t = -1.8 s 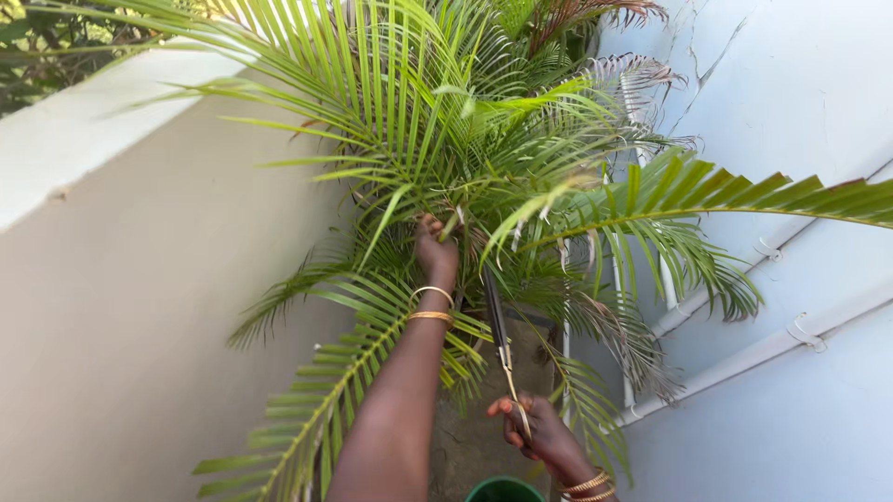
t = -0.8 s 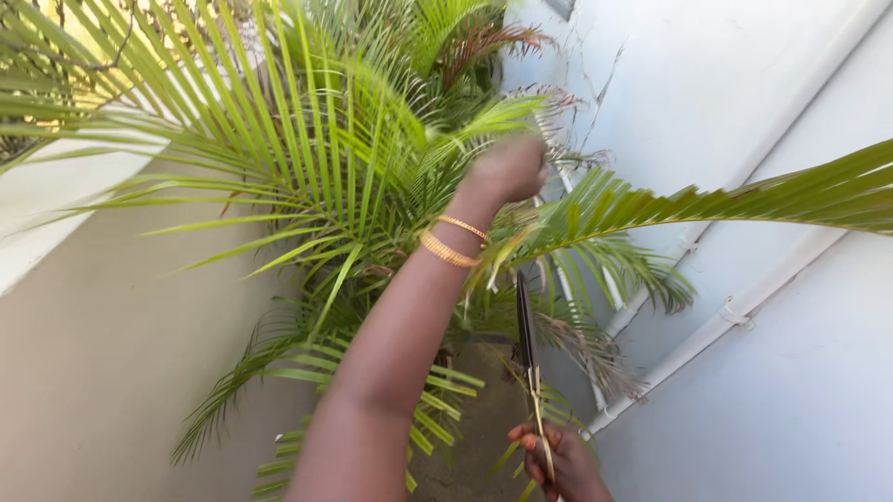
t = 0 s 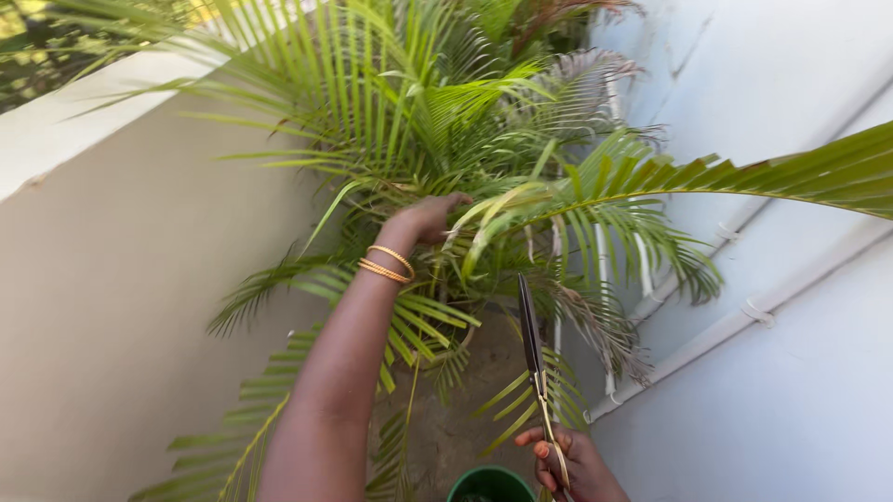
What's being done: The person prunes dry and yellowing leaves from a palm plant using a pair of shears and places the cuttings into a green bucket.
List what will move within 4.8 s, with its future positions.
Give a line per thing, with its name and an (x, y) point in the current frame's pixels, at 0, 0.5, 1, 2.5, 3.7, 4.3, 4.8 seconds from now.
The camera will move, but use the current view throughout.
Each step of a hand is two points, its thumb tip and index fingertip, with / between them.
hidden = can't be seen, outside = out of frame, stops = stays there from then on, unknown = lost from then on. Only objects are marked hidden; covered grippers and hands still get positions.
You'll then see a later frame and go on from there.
black-bladed shears with brass handles: (539, 382) (504, 394) (463, 400) (433, 282) (417, 278) (399, 275) (394, 285)
bunch of palm leaf cuttings: hidden (434, 262) (453, 275) (344, 243) (325, 247) (316, 248) (312, 256)
left hand: (433, 232)/(468, 200) (412, 262)/(432, 240) (440, 270)/(464, 237) (346, 213)/(368, 226) (312, 229)/(339, 242) (311, 223)/(336, 240) (302, 232)/(326, 248)
right hand: (535, 443)/(523, 445) (518, 457)/(505, 469) (468, 458)/(427, 462) (467, 291)/(437, 337) (454, 286)/(435, 334) (425, 296)/(409, 326) (412, 315)/(407, 336)

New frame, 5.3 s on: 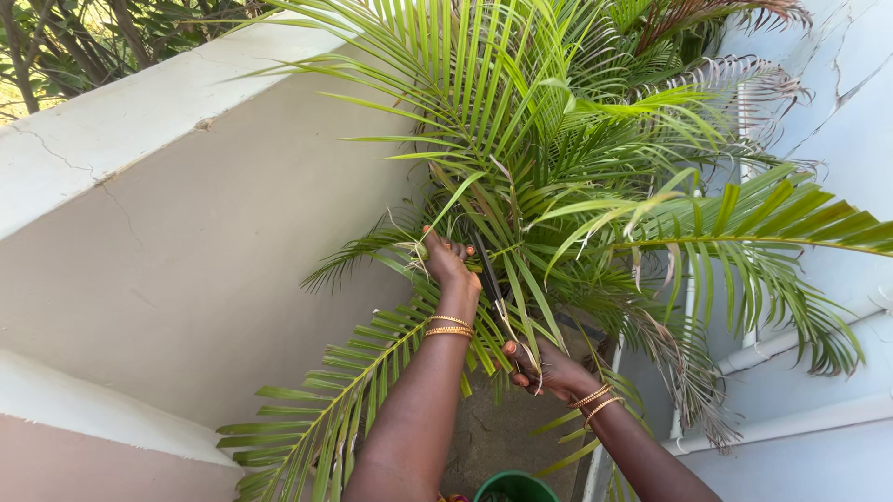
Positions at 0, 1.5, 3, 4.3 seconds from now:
black-bladed shears with brass handles: (500, 307) (497, 322) (581, 353) (572, 270)
bunch of palm leaf cuttings: (423, 255) (424, 264) (482, 236) hidden
left hand: (423, 228)/(443, 248) (427, 237)/(445, 260) (493, 214)/(509, 224) (576, 176)/(560, 181)
right hand: (509, 342)/(507, 362) (504, 357)/(493, 383) (580, 405)/(569, 424) (595, 304)/(539, 324)

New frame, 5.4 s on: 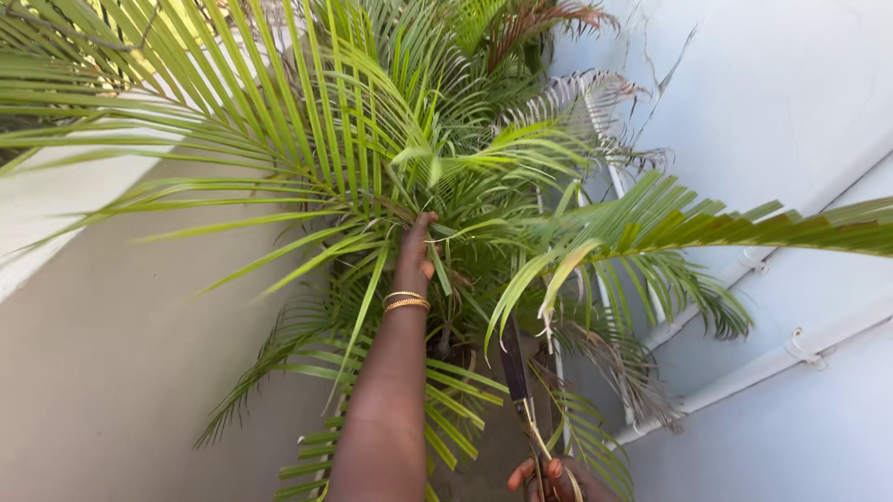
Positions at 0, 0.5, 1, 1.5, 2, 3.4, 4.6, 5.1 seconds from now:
black-bladed shears with brass handles: (525, 404) (500, 411) (483, 370) (465, 356) (470, 360) (524, 372) (481, 323) (509, 306)
bunch of palm leaf cuttings: (435, 251) (412, 345) (403, 349) (423, 356) (420, 342) hidden hidden hidden
left hand: (429, 211)/(432, 210) (408, 324)/(432, 328) (404, 327)/(419, 327) (425, 340)/(437, 341) (414, 330)/(439, 331) (485, 311)/(482, 301) (444, 302)/(448, 298) (474, 282)/(476, 276)
right hand: (555, 462)/(518, 485) (514, 469)/(503, 476) (510, 395)/(507, 425) (484, 381)/(493, 408) (485, 393)/(493, 420) (506, 419)/(507, 426) (470, 336)/(482, 356) (501, 329)/(499, 334)

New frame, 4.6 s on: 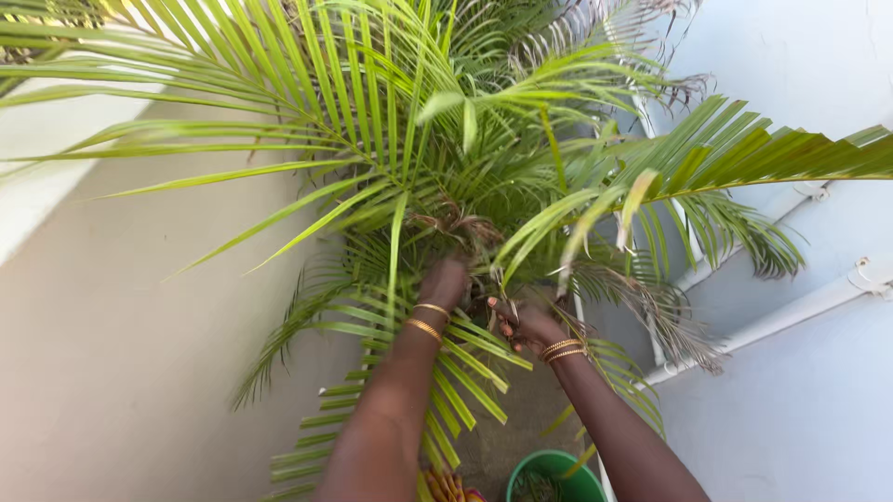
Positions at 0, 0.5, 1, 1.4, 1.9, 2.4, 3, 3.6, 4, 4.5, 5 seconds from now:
black-bladed shears with brass handles: (501, 286) (530, 266) (530, 260) (530, 255) (563, 243) (515, 284) (515, 302) (482, 288) (480, 303) (476, 321) (472, 304)
bunch of palm leaf cuttings: hidden hidden hidden hidden (428, 289) hidden hidden hidden (431, 262) (408, 261) (431, 266)
left hand: (459, 266)/(463, 262) (489, 242)/(491, 235) (492, 246)/(488, 237) (425, 264)/(421, 268) (421, 267)/(413, 275) (443, 259)/(447, 263) (445, 268)/(445, 269) (437, 277)/(439, 278) (435, 283)/(444, 283) (424, 273)/(422, 258) (427, 280)/(439, 266)
right hand: (490, 301)/(504, 321) (523, 291)/(520, 296) (507, 297)/(518, 309) (532, 281)/(531, 288) (559, 271)/(579, 288) (526, 318)/(545, 334) (515, 340)/(539, 358) (484, 314)/(506, 332) (499, 325)/(493, 323) (486, 307)/(479, 339) (491, 297)/(476, 332)

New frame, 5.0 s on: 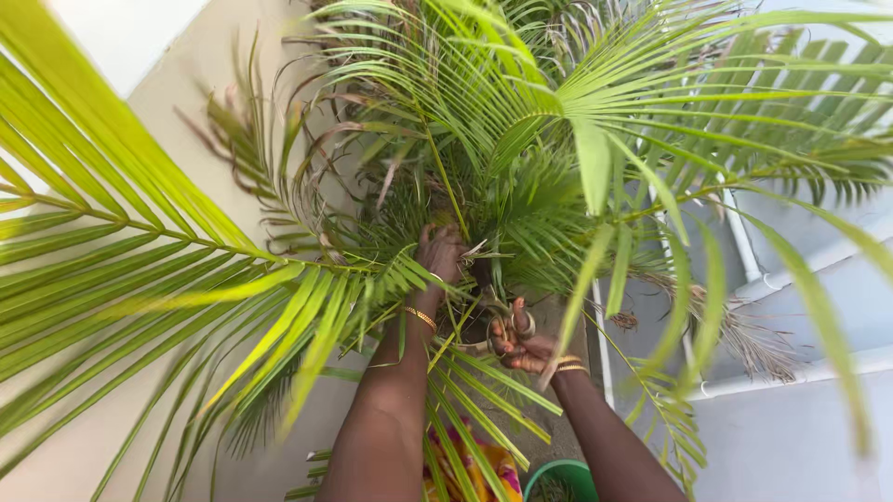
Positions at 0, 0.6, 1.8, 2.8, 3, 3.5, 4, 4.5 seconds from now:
black-bladed shears with brass handles: (498, 301) (489, 292) (504, 281) (545, 241) (570, 244) (686, 331) (862, 496) outside
bunch of palm leaf cuttings: (458, 251) (459, 252) hidden hidden (487, 162) (587, 132) (622, 295) (603, 436)
left hand: (452, 265)/(467, 252) (451, 267)/(462, 259) (458, 243)/(456, 242) (479, 191)/(480, 184) (498, 169)/(497, 155) (633, 91)/(625, 76) (618, 206)/(634, 190) (597, 365)/(622, 357)
right hand: (520, 297)/(499, 332) (506, 281)/(465, 306) (496, 287)/(480, 294) (537, 269)/(522, 295) (556, 296)/(549, 314) (677, 396)/(653, 429) outside outside

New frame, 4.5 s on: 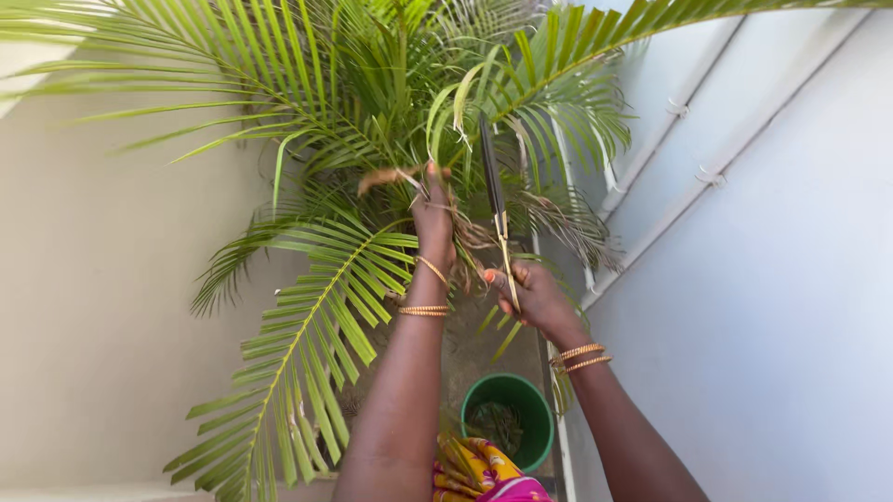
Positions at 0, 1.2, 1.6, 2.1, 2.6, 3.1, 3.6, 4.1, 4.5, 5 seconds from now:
black-bladed shears with brass handles: (501, 226) (574, 360) (599, 367) (537, 415) (528, 378) (513, 393) (513, 415) (522, 413) (519, 420) (543, 405)
bunch of palm leaf cuttings: (446, 212) (507, 389) (532, 410) (527, 405) (543, 416) (529, 423) (520, 436) (515, 438) (526, 458) (526, 458)
left hand: (431, 169)/(451, 177) (485, 311)/(496, 325) (487, 350)/(483, 358) (475, 362)/(476, 360) (506, 346)/(503, 363) (489, 365)/(496, 384) (497, 397)/(502, 410) (494, 420)/(479, 418) (500, 419)/(493, 408) (519, 386)/(513, 370)
right hand: (489, 274)/(507, 296) (549, 402)/(560, 430) (573, 407)/(583, 433) (530, 458)/(548, 479) (523, 403)/(540, 426) (506, 414)/(520, 434) (504, 430)/(513, 450) (510, 431)/(520, 451) (509, 440)/(513, 459) (533, 433)/(541, 461)

